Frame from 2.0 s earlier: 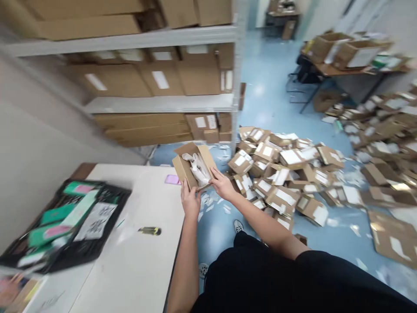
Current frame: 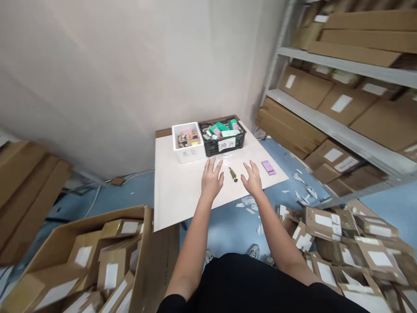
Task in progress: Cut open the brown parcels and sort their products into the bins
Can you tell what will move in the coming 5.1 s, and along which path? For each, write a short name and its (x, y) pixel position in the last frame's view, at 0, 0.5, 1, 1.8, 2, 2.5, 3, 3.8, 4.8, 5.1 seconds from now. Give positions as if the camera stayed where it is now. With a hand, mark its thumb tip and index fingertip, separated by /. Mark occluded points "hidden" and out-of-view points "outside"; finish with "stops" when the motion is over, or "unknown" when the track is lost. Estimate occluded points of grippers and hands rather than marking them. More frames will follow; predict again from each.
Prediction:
small taped brown parcel with white label: (47, 290) (47, 290) (47, 290) (47, 290) (47, 290) (47, 290) (48, 292) (54, 293) (116, 210) (173, 180)
right hand: (243, 175)/(243, 164) (174, 182)/(170, 171) (127, 187)/(118, 178) (75, 240)/(55, 237) (55, 262)/(32, 262) (44, 287)/(20, 289) (67, 279)/(49, 279) unknown

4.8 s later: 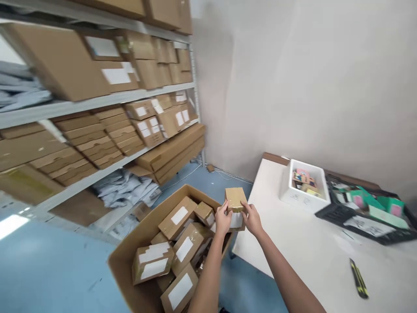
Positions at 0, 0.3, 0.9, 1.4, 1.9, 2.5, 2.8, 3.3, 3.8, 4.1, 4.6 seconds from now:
small taped brown parcel with white label: (236, 206) (292, 220) (318, 239) (319, 241) (318, 242) (316, 233) (313, 230) (308, 234) (310, 236) (310, 234) (314, 235)
black and yellow utility knife: (358, 279) (358, 279) (358, 279) (358, 279) (358, 279) (358, 279) (358, 279) (358, 279) (358, 260) (328, 226) (321, 227)
left hand: (230, 213)/(229, 200) (289, 223)/(287, 213) (313, 236)/(306, 226) (314, 239)/(311, 218) (316, 239)/(317, 225) (317, 247)/(315, 237) (317, 244)/(317, 225) (315, 248)/(309, 225) (317, 253)/(308, 227) (320, 255)/(311, 228) (319, 252)/(312, 227)
right hand: (244, 213)/(240, 202) (303, 231)/(300, 219) (331, 250)/(332, 250) (329, 251)/(337, 241) (330, 250)/(335, 234) (329, 258)/(325, 245) (360, 263)/(355, 248) (372, 281)/(371, 276) (353, 266)/(351, 259) (330, 233)/(327, 225) (322, 235)/(320, 226)

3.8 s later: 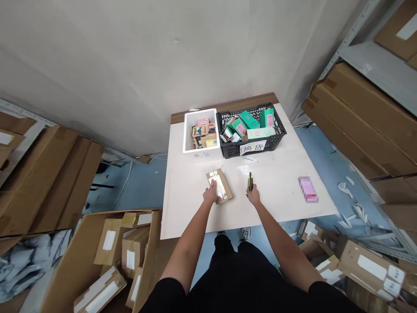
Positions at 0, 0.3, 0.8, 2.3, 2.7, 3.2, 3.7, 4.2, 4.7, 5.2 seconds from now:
black and yellow utility knife: (250, 183) (219, 176) (217, 179) (257, 196) (249, 192) (249, 196) (240, 184) (236, 190) (243, 184) (242, 191)
left hand: (221, 199)/(215, 181) (224, 199)/(218, 179) (220, 200)/(217, 179) (230, 195)/(231, 181) (232, 194)/(231, 181) (233, 195)/(232, 181) (216, 192)/(214, 182) (216, 197)/(222, 182) (221, 196)/(220, 184) (223, 194)/(222, 184)
right hand: (247, 190)/(248, 184) (221, 182)/(221, 173) (218, 186)/(218, 177) (250, 197)/(255, 197) (246, 186)/(248, 195) (247, 194)/(252, 203) (232, 186)/(237, 187) (230, 193)/(237, 193) (241, 182)/(243, 185) (237, 185)/(242, 191)

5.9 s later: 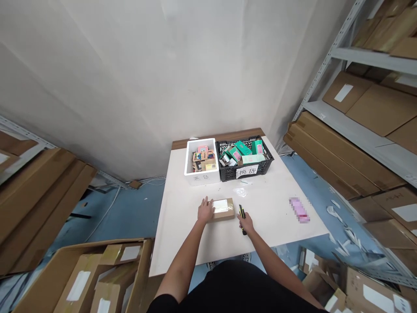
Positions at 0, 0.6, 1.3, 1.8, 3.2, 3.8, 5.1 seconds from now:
small taped brown parcel with white label: (222, 209) (227, 213) (208, 212) (202, 210) (211, 208) stops
black and yellow utility knife: (242, 217) (239, 208) (217, 219) (207, 220) (216, 226) (228, 203) (234, 225)
left hand: (214, 208)/(213, 201) (222, 223)/(221, 214) (204, 224)/(200, 215) (206, 219)/(199, 203) (208, 221)/(207, 203) (214, 225)/(207, 211) (213, 213)/(214, 204)
right hand: (237, 214)/(241, 217) (236, 202)/(236, 207) (216, 210)/(217, 213) (208, 212)/(210, 215) (224, 234)/(220, 227) (223, 204)/(233, 199) (233, 217)/(233, 225)

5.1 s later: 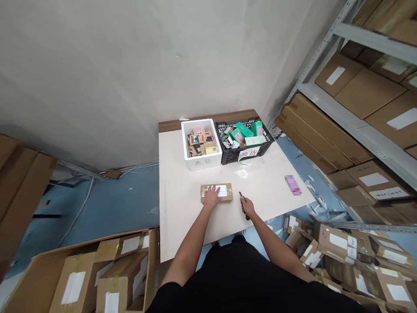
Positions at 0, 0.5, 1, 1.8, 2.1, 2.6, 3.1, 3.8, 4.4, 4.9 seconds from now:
small taped brown parcel with white label: (216, 192) (217, 195) (216, 195) (218, 194) (218, 195) (219, 194) (221, 195) (222, 196) (224, 198) (227, 198)
black and yellow utility knife: (244, 203) (228, 183) (236, 193) (235, 186) (238, 192) (249, 211) (250, 190) (253, 192) stops
left hand: (220, 195)/(219, 186) (210, 204)/(209, 199) (215, 203)/(216, 189) (222, 201)/(221, 190) (222, 202)/(221, 191) (219, 195)/(217, 188) (217, 197)/(212, 188) (219, 197)/(212, 193) (215, 198)/(216, 202) (221, 202)/(223, 198)
right hand: (239, 196)/(241, 203) (222, 184)/(228, 183) (227, 197)/(235, 195) (231, 186)/(237, 192) (235, 189)/(239, 197) (246, 208)/(249, 210) (248, 194)/(253, 189) (223, 194)/(234, 185) unknown

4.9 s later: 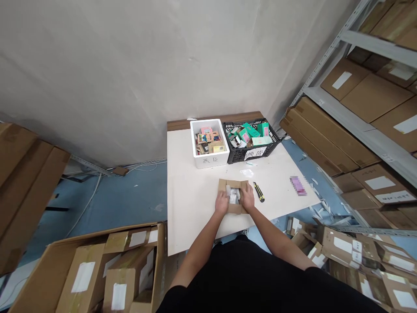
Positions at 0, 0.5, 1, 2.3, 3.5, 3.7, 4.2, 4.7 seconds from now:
small taped brown parcel with white label: (233, 197) (231, 198) (231, 196) (228, 196) (226, 195) (224, 193) (211, 191) (202, 193)
small green product box: hidden (233, 198) (233, 198) hidden (223, 191) (221, 188) (224, 179) (229, 193)
left hand: (227, 200)/(230, 197) (233, 217)/(230, 216) (232, 217)/(232, 205) (231, 214)/(227, 210) (229, 212)/(226, 206) (227, 212)/(223, 206) (213, 208)/(211, 206) (202, 212)/(202, 209)
right hand: (242, 195)/(241, 188) (237, 192)/(236, 178) (239, 186)/(238, 177) (226, 193)/(230, 191) (224, 193)/(222, 186) (221, 189)/(218, 182) (230, 173)/(227, 165) (230, 193)/(229, 183)

